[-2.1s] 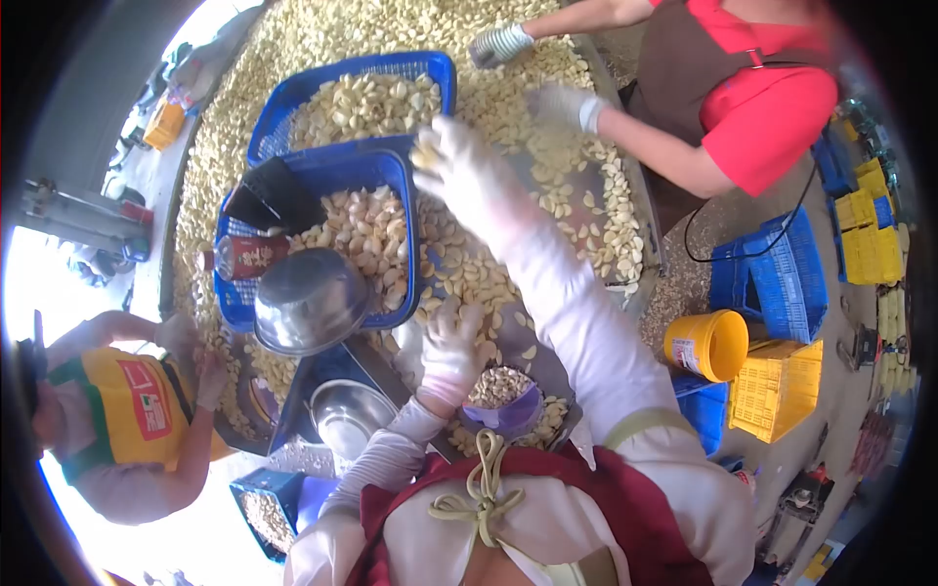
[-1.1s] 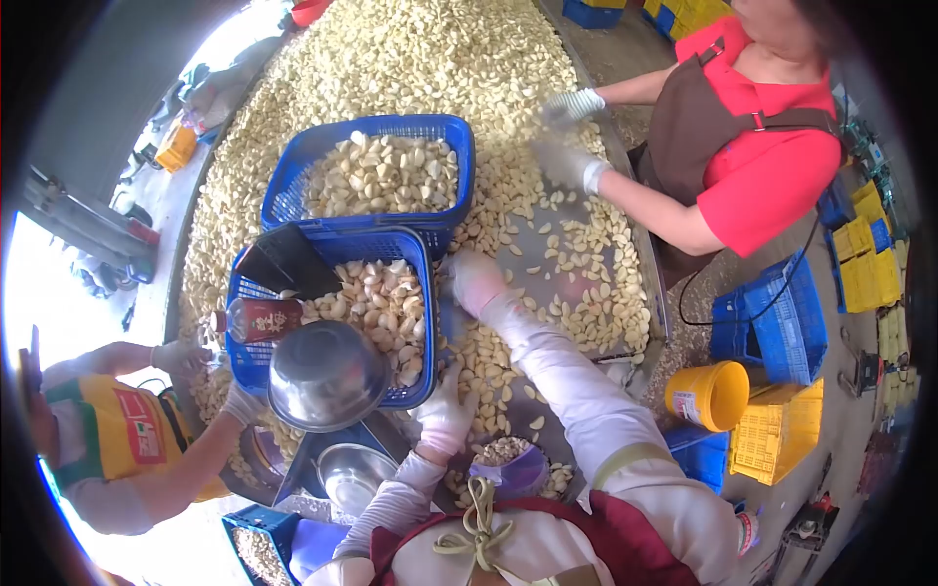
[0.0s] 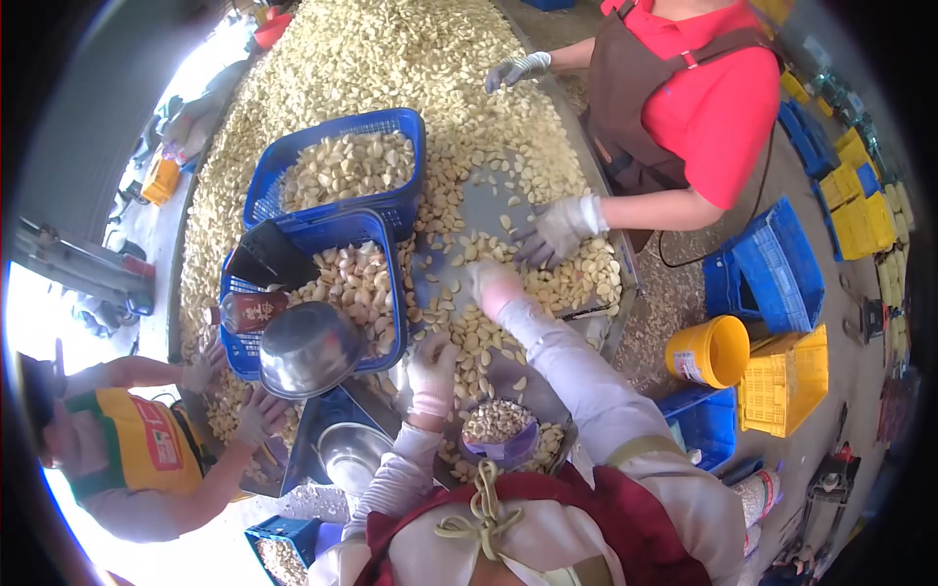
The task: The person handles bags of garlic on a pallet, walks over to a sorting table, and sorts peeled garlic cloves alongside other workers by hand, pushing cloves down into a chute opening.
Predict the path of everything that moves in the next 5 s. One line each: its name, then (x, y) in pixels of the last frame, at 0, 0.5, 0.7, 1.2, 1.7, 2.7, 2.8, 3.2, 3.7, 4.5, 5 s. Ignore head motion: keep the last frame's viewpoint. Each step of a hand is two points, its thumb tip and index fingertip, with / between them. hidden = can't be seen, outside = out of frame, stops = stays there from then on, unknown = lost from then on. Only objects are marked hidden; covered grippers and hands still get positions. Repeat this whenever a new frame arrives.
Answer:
peeled garlic cloves: (472, 331) (470, 322) (472, 324) (461, 323) (503, 321) (467, 259) (462, 258) (472, 318) (511, 293) (512, 338) (501, 337)
left hand: (452, 348)/(448, 336) (481, 356)/(481, 346) (496, 358)/(498, 348) (493, 361)/(493, 348) (473, 354)/(455, 303) (434, 361)/(427, 360) (430, 361)/(421, 359) (443, 364)/(434, 361) stops
right hand: (465, 285)/(464, 277) (419, 247)/(418, 232) (470, 280)/(466, 263) (476, 258)/(477, 256) (509, 282)/(519, 244) (442, 322)/(439, 322) (441, 322)/(439, 321) (441, 281)/(443, 279) (442, 317)/(442, 316) (470, 310)/(467, 304) (451, 289)/(448, 271)

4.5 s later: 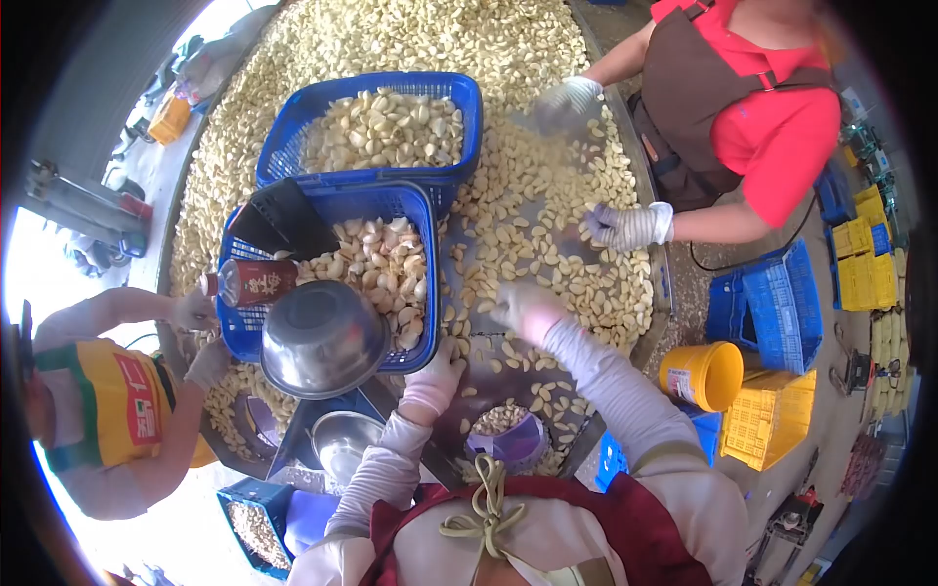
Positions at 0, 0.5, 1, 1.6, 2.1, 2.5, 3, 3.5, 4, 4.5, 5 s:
peeled garlic cloves: (539, 344) (531, 344) (533, 335) (521, 394) (546, 393) (525, 372) (527, 372) (522, 333) (531, 348) (509, 335) (542, 325)
left hand: (461, 362)/(451, 357) (463, 361)/(453, 358) (509, 318)/(492, 280) (506, 414)/(510, 395) (486, 377)/(485, 360) (501, 348)/(486, 308) (501, 346)/(491, 307) (500, 347)/(486, 306) (505, 352)/(494, 313) (506, 374)/(505, 336) (516, 369)/(520, 339)
right hand: (501, 309)/(498, 302) (488, 286)/(486, 264) (501, 286)/(500, 242) (451, 264)/(451, 258) (540, 294)/(537, 285) (463, 260)/(459, 253) (517, 50)/(508, 40) (462, 161)/(465, 159) (535, 304)/(537, 266) (486, 252)/(487, 255) (524, 375)/(530, 372)

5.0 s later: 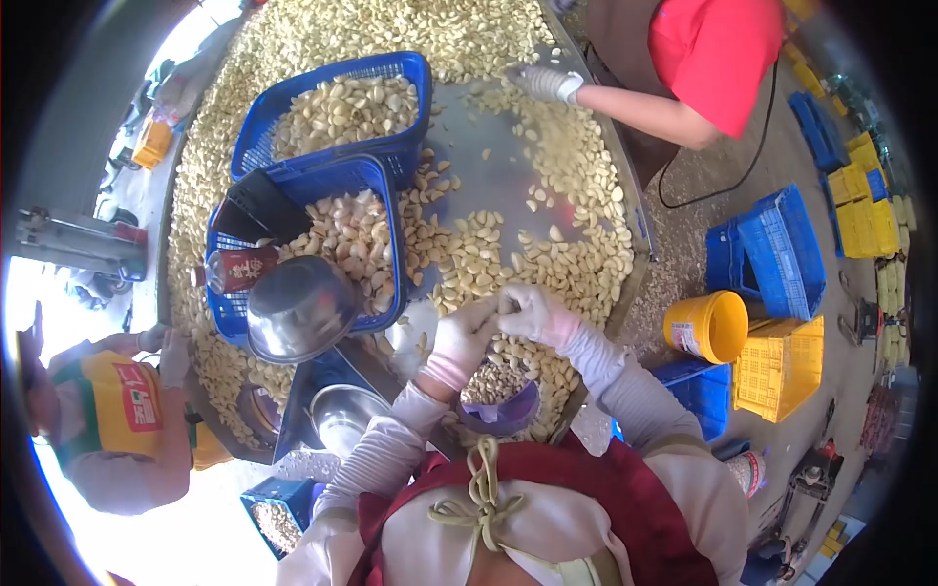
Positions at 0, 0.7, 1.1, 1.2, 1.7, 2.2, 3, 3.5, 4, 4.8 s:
peeled garlic cloves: (513, 275) (498, 283) (534, 306) (522, 306) (521, 332) (520, 279) (500, 330) (497, 343) (499, 332) (502, 334)
left hand: (493, 322)/(493, 292) (461, 308)/(454, 305) (519, 322)/(518, 288) (498, 327)/(496, 286) (498, 340)/(495, 318) (503, 330)/(504, 312) (423, 339)/(398, 318) (459, 399)/(466, 375) (407, 330)/(405, 332) (450, 299)/(420, 271)
right hand: (499, 326)/(505, 323) (505, 322)/(504, 320) (546, 295)/(542, 296) (536, 307)/(534, 305) (510, 300)/(513, 294) (516, 321)/(516, 333) (460, 180)/(471, 160) (525, 403)/(522, 344) (523, 313)/(529, 277) (439, 284)/(431, 269)

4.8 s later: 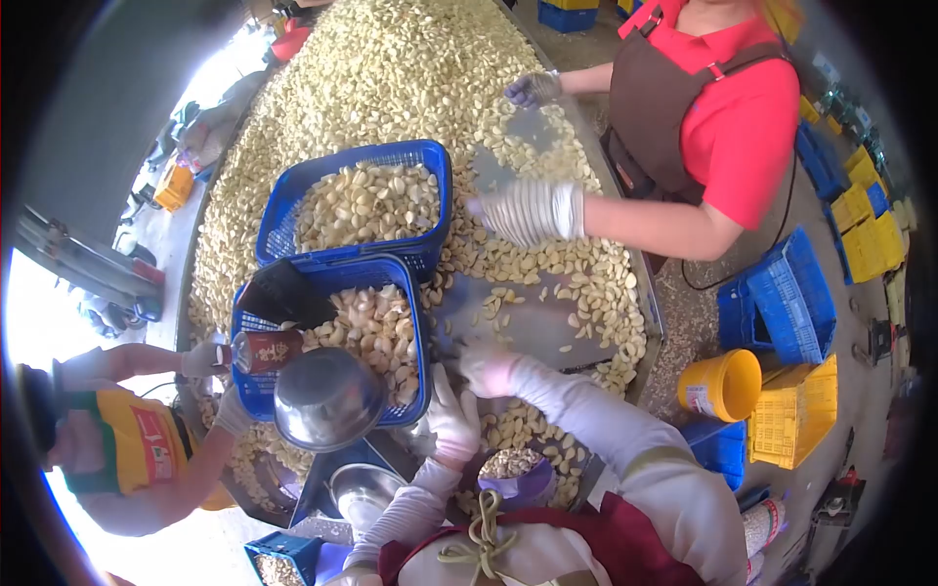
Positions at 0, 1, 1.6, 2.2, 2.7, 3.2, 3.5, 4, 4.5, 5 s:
peeled garlic cloves: (520, 425) (525, 402) (522, 410) (526, 411) (542, 432) (526, 420) (516, 420) (537, 263) (492, 316) (530, 415)
left hand: (471, 392)/(443, 365) (503, 383)/(486, 353) (501, 382)/(481, 358) (499, 382)/(482, 358) (524, 425)/(505, 383) (490, 507)/(476, 457) (499, 443)/(496, 427) (494, 377)/(472, 344) (483, 347)/(452, 322) (490, 463)/(484, 427)
right hand: (459, 376)/(452, 360) (538, 306)/(529, 298) (502, 352)/(500, 349) (473, 266)/(474, 244) (566, 351)/(581, 304) (561, 473)/(577, 423) (526, 435)/(523, 403) (533, 291)/(545, 249) (472, 274)/(477, 235) (572, 471)/(551, 426)

